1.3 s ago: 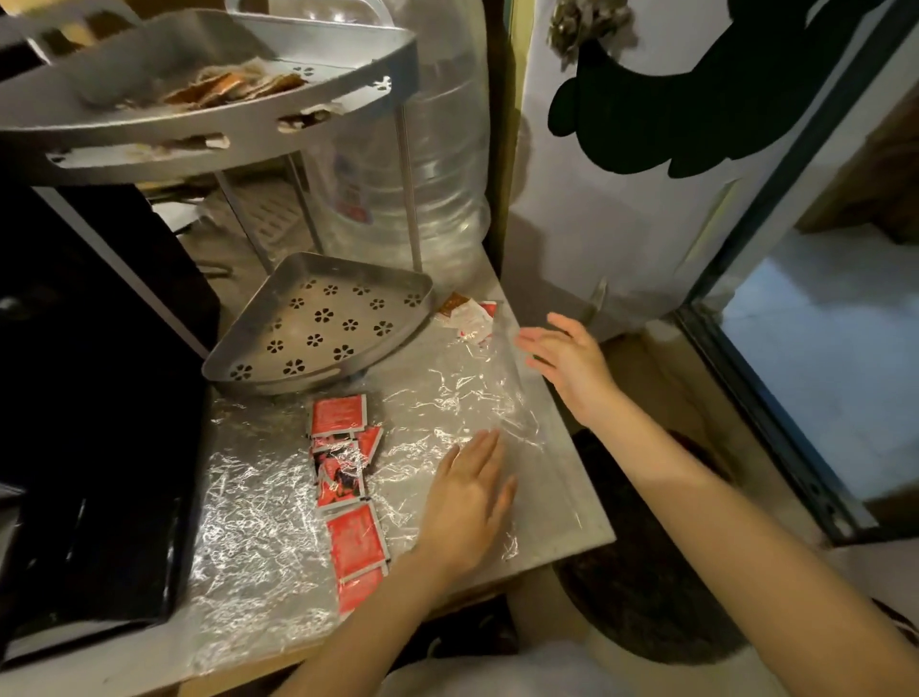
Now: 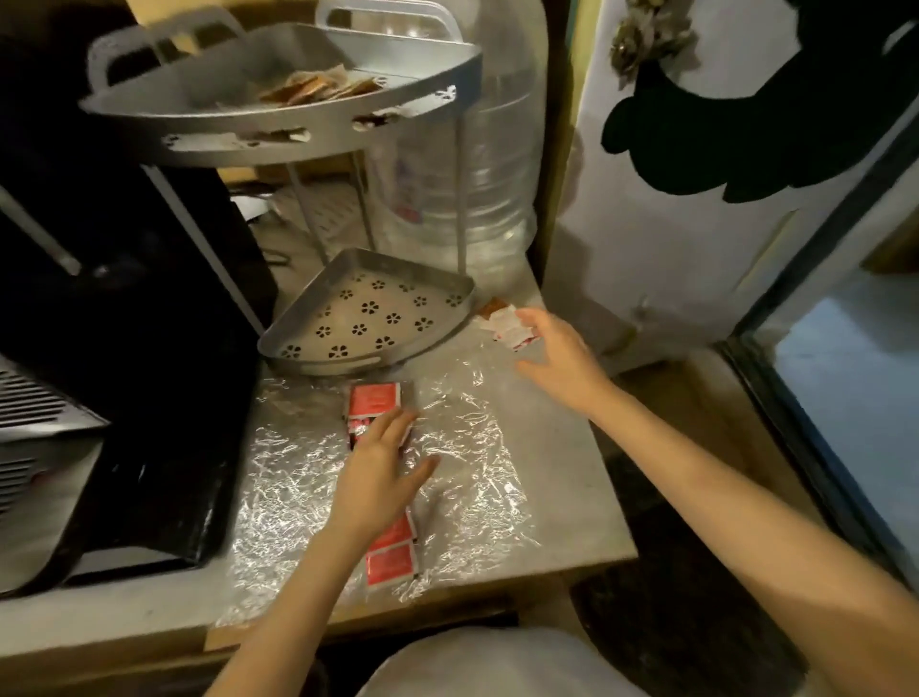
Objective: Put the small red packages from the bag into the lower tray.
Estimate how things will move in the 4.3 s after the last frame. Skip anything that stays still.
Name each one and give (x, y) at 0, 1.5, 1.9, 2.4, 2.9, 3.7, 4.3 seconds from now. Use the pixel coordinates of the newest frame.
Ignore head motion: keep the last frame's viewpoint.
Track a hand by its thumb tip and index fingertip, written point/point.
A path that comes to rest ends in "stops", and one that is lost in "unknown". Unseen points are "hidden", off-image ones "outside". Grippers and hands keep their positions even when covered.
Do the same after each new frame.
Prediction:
bunch of small red packets: (376, 453) (379, 442) (389, 438) (397, 444) (419, 445) (529, 414) (554, 411)
clear plastic bag: (424, 481) (422, 474) (440, 476) (513, 457) (552, 478) (607, 479) (612, 479)
left hand: (441, 453)/(419, 404) (392, 492)/(385, 475) (387, 477)/(392, 468) (361, 433)/(353, 399) (366, 443)/(352, 405) (404, 420)/(387, 415) (516, 454)/(505, 431)
right hand: (514, 361)/(515, 312) (397, 412)/(389, 377) (394, 403)/(392, 380) (404, 407)/(402, 388) (437, 409)/(435, 394) (554, 382)/(551, 372) (573, 388)/(571, 382)

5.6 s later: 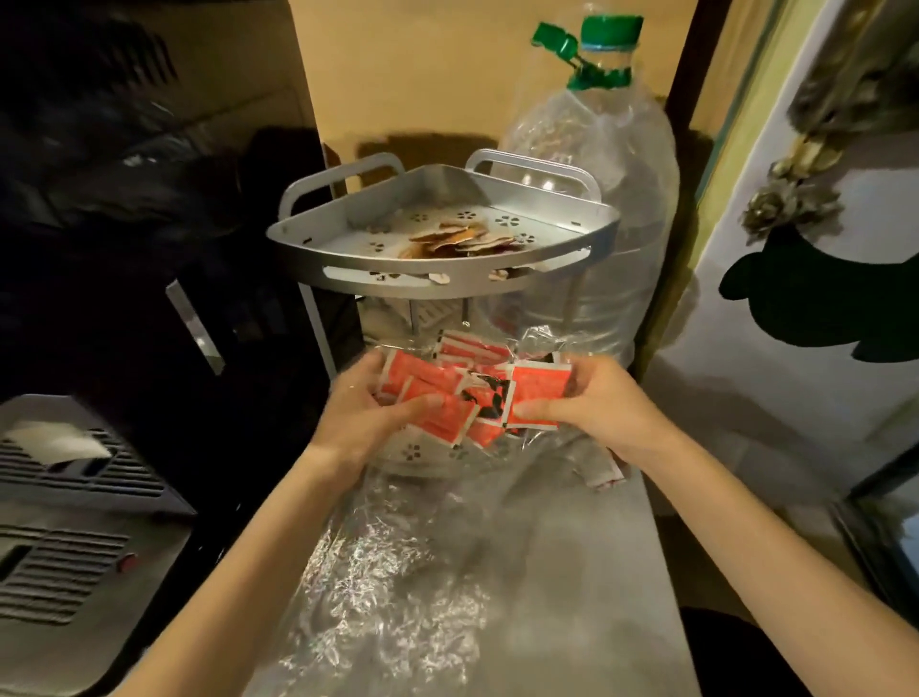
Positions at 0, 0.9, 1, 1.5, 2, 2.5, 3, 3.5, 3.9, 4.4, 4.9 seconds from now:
bunch of small red packets: (474, 394) (463, 405) (469, 408) (460, 414) (463, 403) (459, 425) (457, 431) (451, 420) (455, 431) stops
clear plastic bag: (474, 417) (458, 410) (458, 413) (453, 394) (449, 390) (454, 402) (463, 413) (461, 378) (471, 359) (474, 344) (485, 353)
left hand: (447, 404)/(424, 366) (440, 418)/(433, 388) (442, 417)/(414, 393) (415, 386)/(420, 378) (405, 360)/(404, 354) (404, 413)/(395, 384) (399, 421)/(401, 433) (389, 380)/(395, 357) (366, 354)/(386, 340) (367, 313)/(370, 293) (344, 319)/(365, 312)
right hand: (516, 416)/(514, 377) (496, 432)/(498, 390) (496, 429)/(496, 396) (497, 400)/(495, 374) (517, 374)/(511, 367) (524, 404)/(520, 381) (544, 421)/(535, 411) (554, 364)/(548, 346) (568, 337)/(562, 324) (569, 333)/(571, 313) (602, 358)/(605, 347)

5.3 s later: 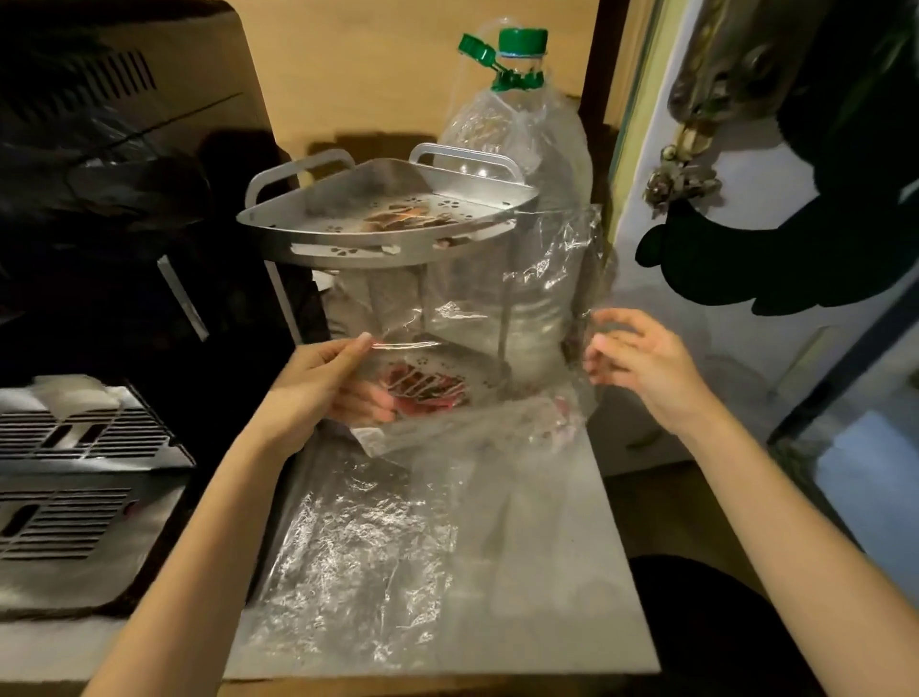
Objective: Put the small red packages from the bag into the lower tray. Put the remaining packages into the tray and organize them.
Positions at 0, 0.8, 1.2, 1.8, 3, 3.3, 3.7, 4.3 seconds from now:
clear plastic bag: (481, 345) (567, 445) (533, 458) (481, 436) (353, 560) (356, 554) (380, 444) (380, 444)
left hand: (374, 333)/(396, 352) (459, 440)/(455, 391) (441, 407)/(433, 402) (427, 491)/(438, 472) (360, 514)/(349, 463) (374, 515)/(359, 477) (377, 498)/(365, 473) (441, 414)/(432, 396)
right hand: (593, 341)/(590, 317) (641, 398)/(656, 368) (619, 401)/(615, 395) (507, 319)/(494, 289) (368, 514)/(368, 459) (372, 509)/(372, 457) (423, 458)/(419, 443) (442, 411)/(440, 389)

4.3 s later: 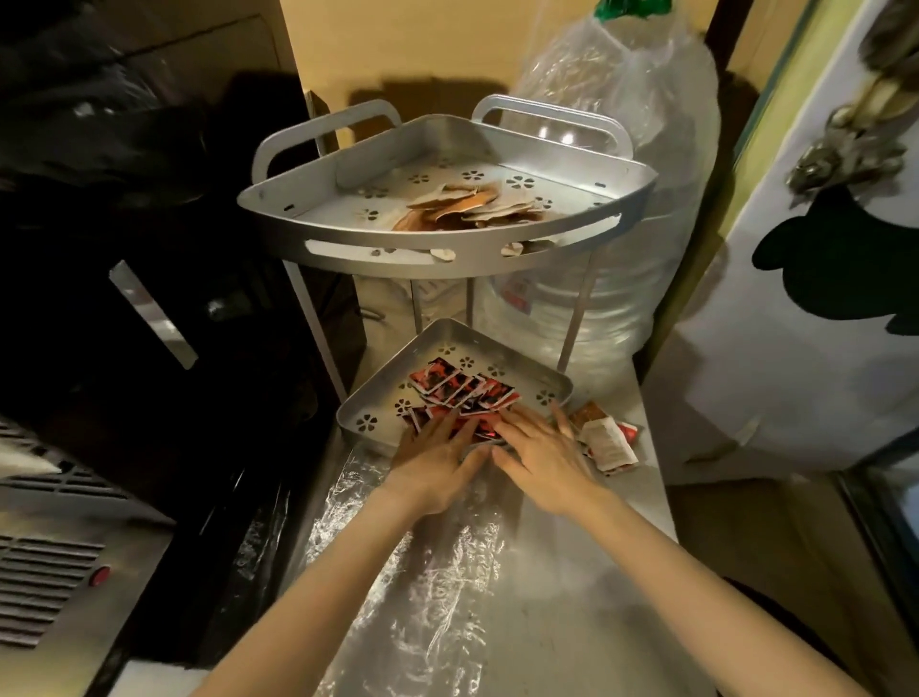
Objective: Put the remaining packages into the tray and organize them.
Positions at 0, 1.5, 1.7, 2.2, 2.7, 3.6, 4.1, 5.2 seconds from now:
white paper sachet: (607, 444) (605, 445) (609, 449) (655, 366) (573, 100) (439, 173) (433, 179) (433, 179)
brown and white paper sachet: (586, 417) hidden hidden (612, 346) (500, 138) (397, 206) (385, 198) (385, 198)
left hand: (487, 443)/(477, 413) (577, 437)/(587, 401) (571, 446)/(588, 411) (642, 361)/(631, 362) (521, 73)/(516, 65) (389, 136)/(404, 135) (720, 202)/(736, 119) (607, 457)/(603, 428)
right hand: (489, 441)/(487, 408) (613, 453)/(619, 453) (619, 452)/(621, 448) (671, 354)/(665, 354) (590, 75)/(595, 69) (446, 136)/(443, 154) (669, 214)/(661, 156) (616, 470)/(627, 455)

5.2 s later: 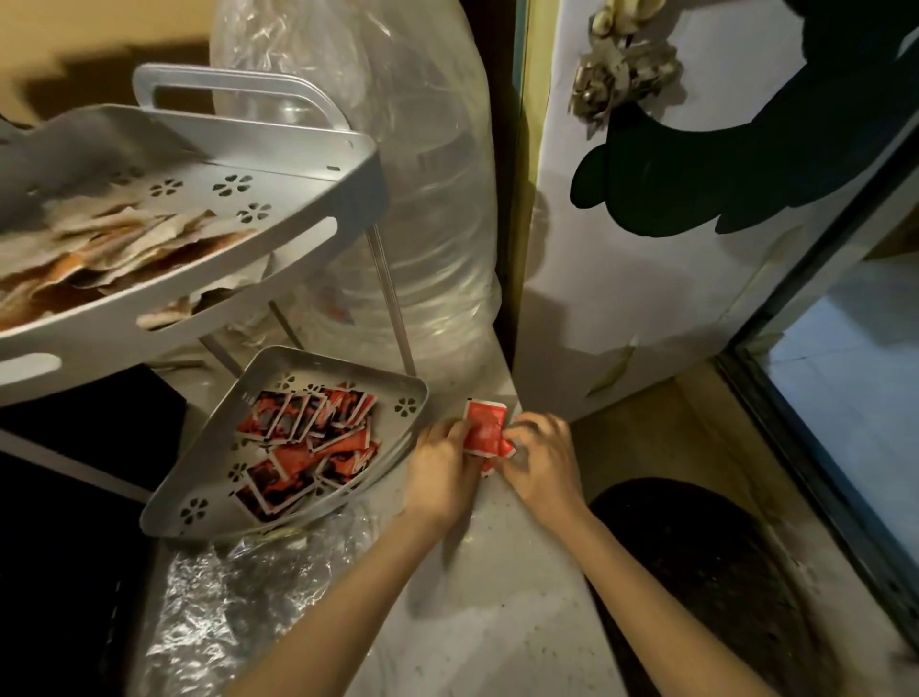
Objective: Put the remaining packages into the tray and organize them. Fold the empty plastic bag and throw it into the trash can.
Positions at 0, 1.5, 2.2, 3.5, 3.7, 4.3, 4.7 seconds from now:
clear plastic bag: (258, 611) (258, 611) outside outside outside outside outside
crinkled clear plastic bag: (244, 615) (244, 615) outside outside outside outside outside
single red packet: (484, 427) (256, 462) stops
single red packet: (497, 453) (289, 456) stops
left hand: (480, 453)/(472, 421) (239, 467)/(235, 462) (188, 615)/(173, 575) outside outside/(207, 687) (209, 681)/(223, 625) (215, 695)/outside
right hand: (494, 462)/(502, 442) (288, 448)/(304, 447) (344, 542)/(363, 505) (316, 674)/(325, 625) (342, 644)/(349, 600) (394, 646)/(396, 619) (423, 576)/(401, 574)

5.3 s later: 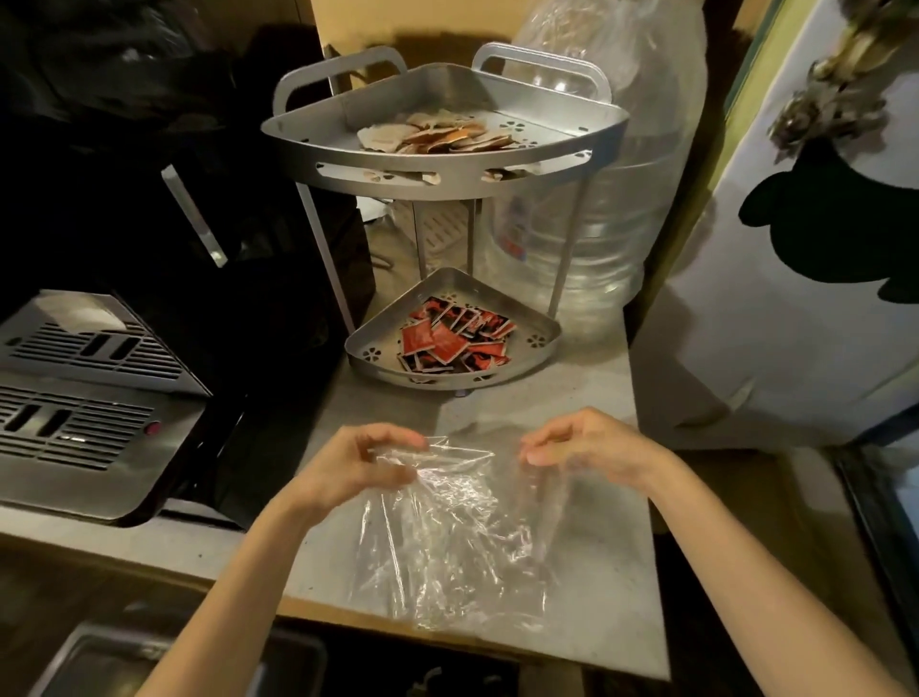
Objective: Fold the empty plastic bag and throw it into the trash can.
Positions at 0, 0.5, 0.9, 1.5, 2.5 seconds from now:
clear plastic bag: (459, 517) (394, 594) outside outside outside
crinkled clear plastic bag: (454, 522) (387, 600) outside outside outside
black trash can swing lid: (115, 670) (115, 670) (115, 670) (115, 670) outside
left hand: (417, 482)/(427, 454) (355, 526)/(339, 453) outside/(155, 654) outside outside
right hand: (528, 461)/(518, 456) (415, 549)/(390, 525) (205, 676)/(192, 656) outside outside

